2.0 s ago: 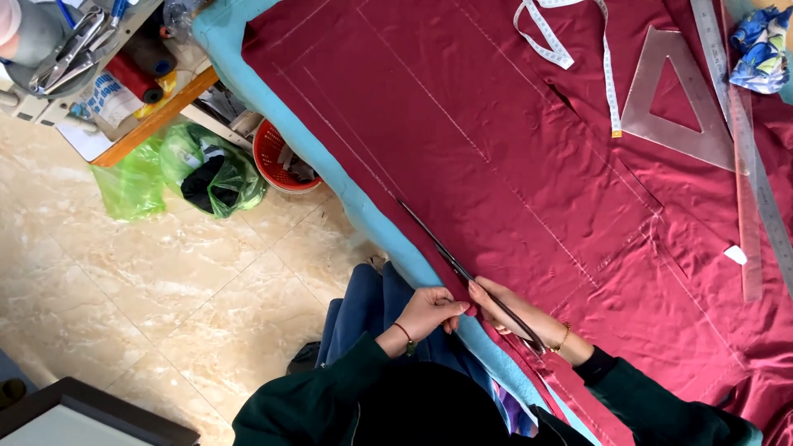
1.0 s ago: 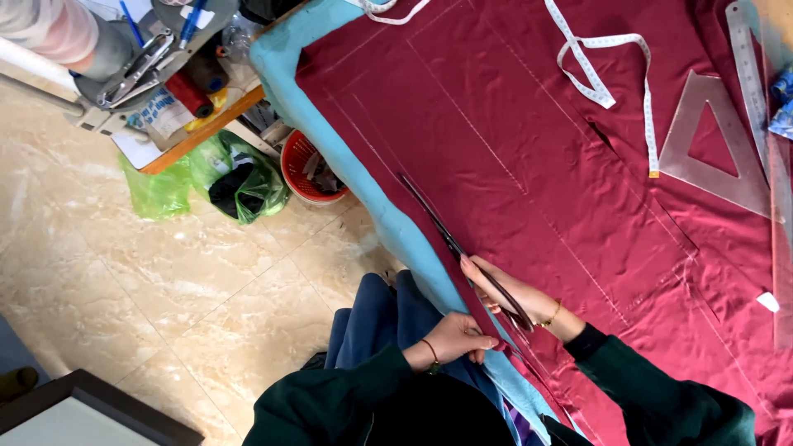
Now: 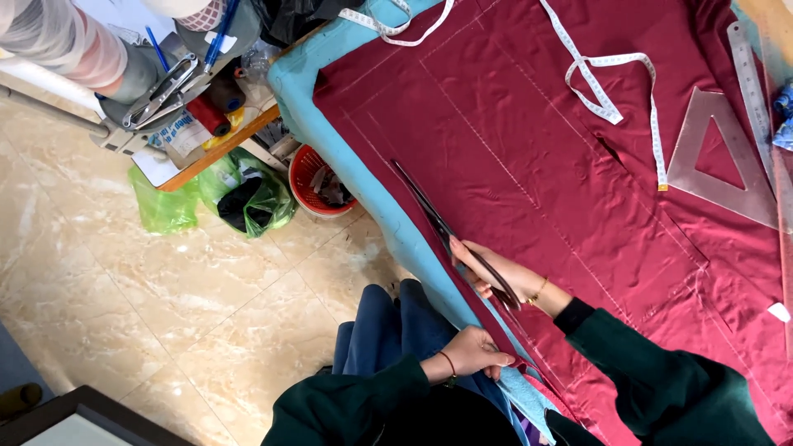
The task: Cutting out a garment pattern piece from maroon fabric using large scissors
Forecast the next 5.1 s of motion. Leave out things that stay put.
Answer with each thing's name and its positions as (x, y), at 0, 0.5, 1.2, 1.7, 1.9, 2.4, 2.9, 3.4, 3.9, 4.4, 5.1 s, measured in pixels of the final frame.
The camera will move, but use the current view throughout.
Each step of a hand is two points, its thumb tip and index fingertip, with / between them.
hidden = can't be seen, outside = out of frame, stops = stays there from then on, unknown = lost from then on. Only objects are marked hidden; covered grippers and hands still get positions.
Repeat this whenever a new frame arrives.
large tailor's scissors: (449, 238) (432, 215) (421, 196) (413, 182) (412, 183) (408, 173) (397, 151) (380, 129) (425, 144) (550, 208) (342, 200)
long maroon fabric strip: (504, 347) (505, 340) (498, 322) (488, 299) (488, 299) (488, 299) (488, 299) (417, 212) (405, 201) (418, 224) (418, 224)
white measuring tape: (595, 87) (595, 87) (595, 87) (595, 87) (595, 87) (595, 87) (595, 87) (595, 87) (595, 87) (595, 87) (578, 72)
left hand: (517, 359)/(504, 372) (518, 358)/(503, 372) (519, 356)/(503, 367) (501, 351)/(493, 358) (447, 300)/(450, 304) (363, 151)/(341, 113) (363, 151)/(343, 114) (354, 112)/(315, 78) (344, 105)/(337, 99) (463, 105)/(463, 91) (368, 38)/(364, 22)
right hand: (450, 239)/(456, 263) (435, 213)/(443, 242) (423, 194)/(431, 227) (416, 181)/(428, 214) (415, 182)/(428, 214) (406, 174)/(401, 185) (392, 154)/(397, 176) (376, 129)/(386, 155) (432, 151)/(422, 175) (565, 217)/(523, 229) (351, 214)/(331, 198)

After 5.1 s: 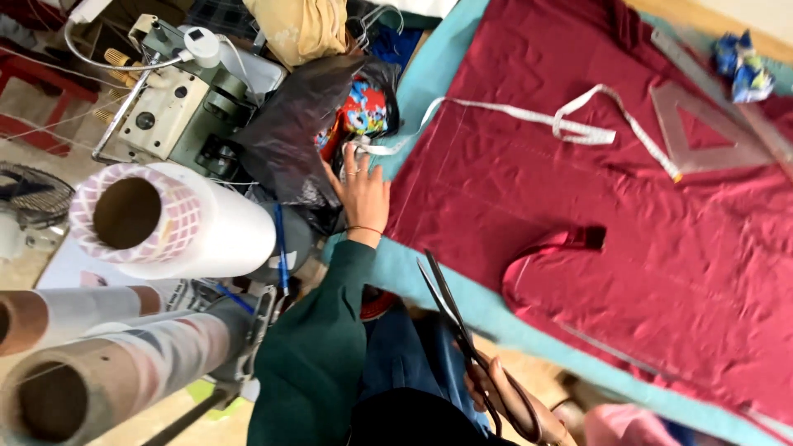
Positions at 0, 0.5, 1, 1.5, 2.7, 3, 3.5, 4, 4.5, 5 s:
large tailor's scissors: (468, 344) (406, 325) (367, 286) (371, 279) (392, 240) (403, 217) (411, 203) (419, 183) (421, 169) (423, 188)
short maroon fabric strip: hidden hidden (398, 202) (399, 200) (402, 196) (405, 192) (406, 187) (406, 183) stops
left hand: (388, 183)/(380, 173) (388, 214)/(377, 204) (393, 220)/(387, 225) (394, 220)/(385, 227) (391, 222)/(383, 228) (388, 219)/(381, 225) (385, 223)/(380, 229) stops
right hand: (491, 357)/(451, 343) (421, 328)/(391, 339) (369, 288)/(347, 282) (370, 283)/(347, 293) (396, 234)/(372, 251) (407, 209)/(383, 230) (413, 201)/(393, 224) (419, 177)/(400, 202) (422, 162)/(402, 188) (431, 186)/(406, 209)

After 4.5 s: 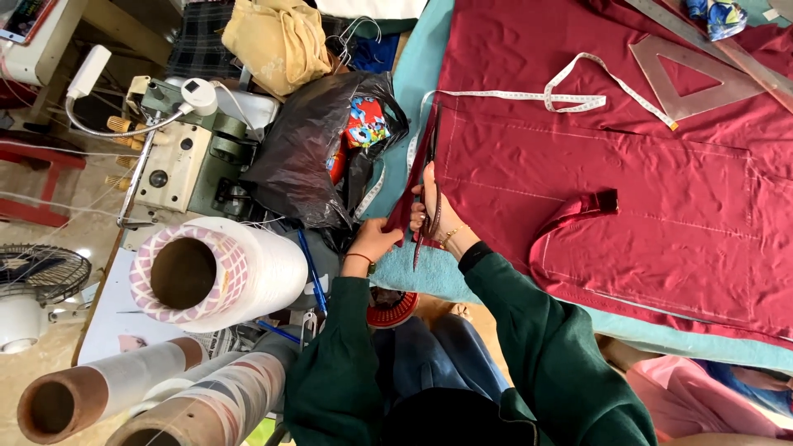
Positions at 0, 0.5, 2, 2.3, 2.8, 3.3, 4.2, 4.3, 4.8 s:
large tailor's scissors: (430, 170) (437, 188) (630, 297) (614, 320) (517, 316) (462, 289) (634, 301) (667, 312) outside
long maroon fabric strip: (576, 296) (576, 296) (542, 346) (500, 335) (496, 331) (411, 305) hidden hidden hidden
short maroon fabric strip: (411, 183) (413, 184) (373, 341) (375, 326) hidden hidden hidden hidden hidden
left hand: (401, 234)/(398, 239) (400, 232)/(397, 236) (376, 355)/(367, 358) (395, 332)/(385, 330) (482, 342)/(476, 332) (396, 316)/(387, 310) (423, 307)/(423, 303) (461, 329)/(463, 323) (700, 337)/(696, 331)
right hand: (430, 163)/(414, 191) (444, 184)/(422, 210) (647, 306)/(602, 312) (623, 334)/(597, 339) (501, 339)/(508, 328) (434, 330)/(442, 309) (612, 332)/(623, 323) (642, 341)/(654, 336) outside

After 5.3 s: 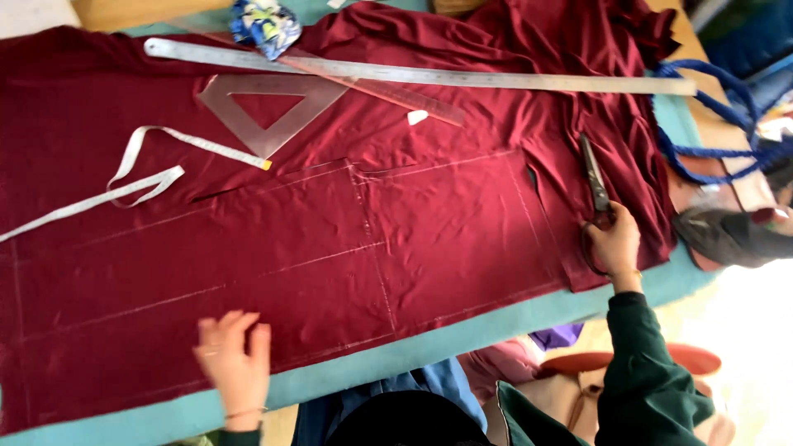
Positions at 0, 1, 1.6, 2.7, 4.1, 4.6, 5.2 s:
large tailor's scissors: (600, 201) (583, 196) stops
maroon fabric pattern piece: (310, 263) (317, 267) (368, 249) (369, 263) (223, 286) stops
white tailor's chalk: (418, 116) (418, 116) (414, 117) (421, 119) (419, 242) (424, 231) (414, 271)
left hand: (258, 327)/(252, 319) (47, 332)/(43, 351) (198, 277)/(176, 268) (196, 289)/(195, 301) (379, 269)/(387, 252) (407, 241)/(418, 226) (406, 241)/(420, 226)
right hand: (583, 223)/(609, 203) (438, 140)/(442, 134) (412, 119)/(428, 115) (421, 127)/(425, 117) (428, 247)/(426, 241) (429, 237)/(427, 230) (422, 274)/(419, 275)

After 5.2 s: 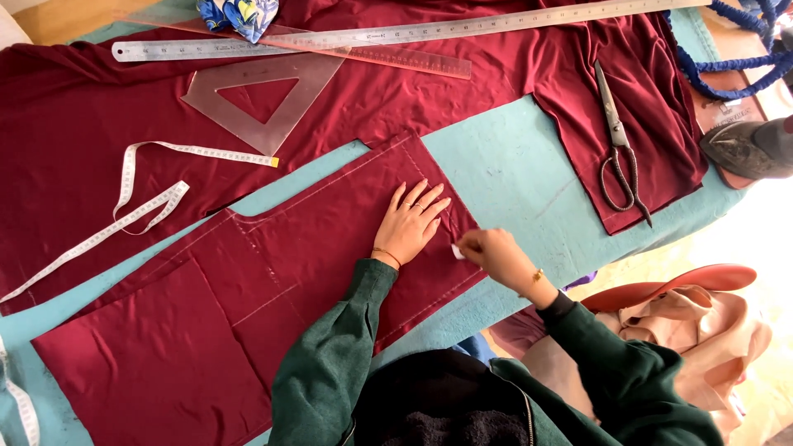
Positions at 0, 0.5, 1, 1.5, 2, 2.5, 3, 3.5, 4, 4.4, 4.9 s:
white tailor's chalk: (457, 250) (460, 225) (454, 250) (477, 271) (474, 282) (466, 278) (485, 271) (468, 294) (469, 302) (458, 310) (460, 304)
left hand: (438, 219)/(449, 201) (437, 223)/(447, 211) (438, 226)/(446, 213) (445, 257)/(450, 244) (447, 312)/(453, 286) (448, 306)/(450, 287) (460, 228)/(472, 216) (452, 232)/(456, 232) (433, 235)/(447, 223) (440, 238)/(440, 220) (452, 239)/(441, 217)
right hand: (463, 251)/(460, 252) (466, 231)/(461, 223) (460, 251)/(456, 252) (483, 280)/(482, 275) (478, 289)/(474, 284) (469, 280)/(460, 271) (484, 271)/(493, 270) (463, 296)/(471, 296) (465, 304)/(474, 304) (455, 312)/(465, 311) (461, 304)/(471, 306)

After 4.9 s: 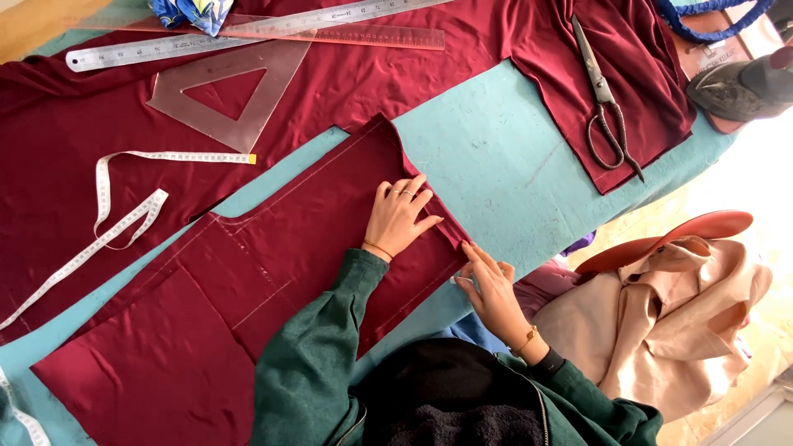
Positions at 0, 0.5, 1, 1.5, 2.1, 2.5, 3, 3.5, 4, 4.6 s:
white tailor's chalk: (455, 280) (464, 274) (451, 286) (450, 256) (419, 210) (423, 253) (424, 249) (451, 283) (414, 218) (477, 242)
left hand: (440, 217)/(427, 195) (430, 214)/(418, 195) (449, 230)/(419, 192) (421, 209)/(417, 193) (415, 201)/(414, 194) (416, 201)/(414, 193) (416, 200)/(413, 192) (416, 200)/(413, 192) (414, 201)/(412, 192) (439, 172)/(445, 153)
right hand: (455, 280)/(466, 281) (463, 277)/(474, 278) (447, 288)/(457, 287) (450, 257)/(459, 257) (424, 209)/(426, 206) (427, 244)/(427, 244) (425, 243)/(427, 243) (450, 277)/(449, 275) (420, 220)/(419, 214) (483, 240)/(474, 227)

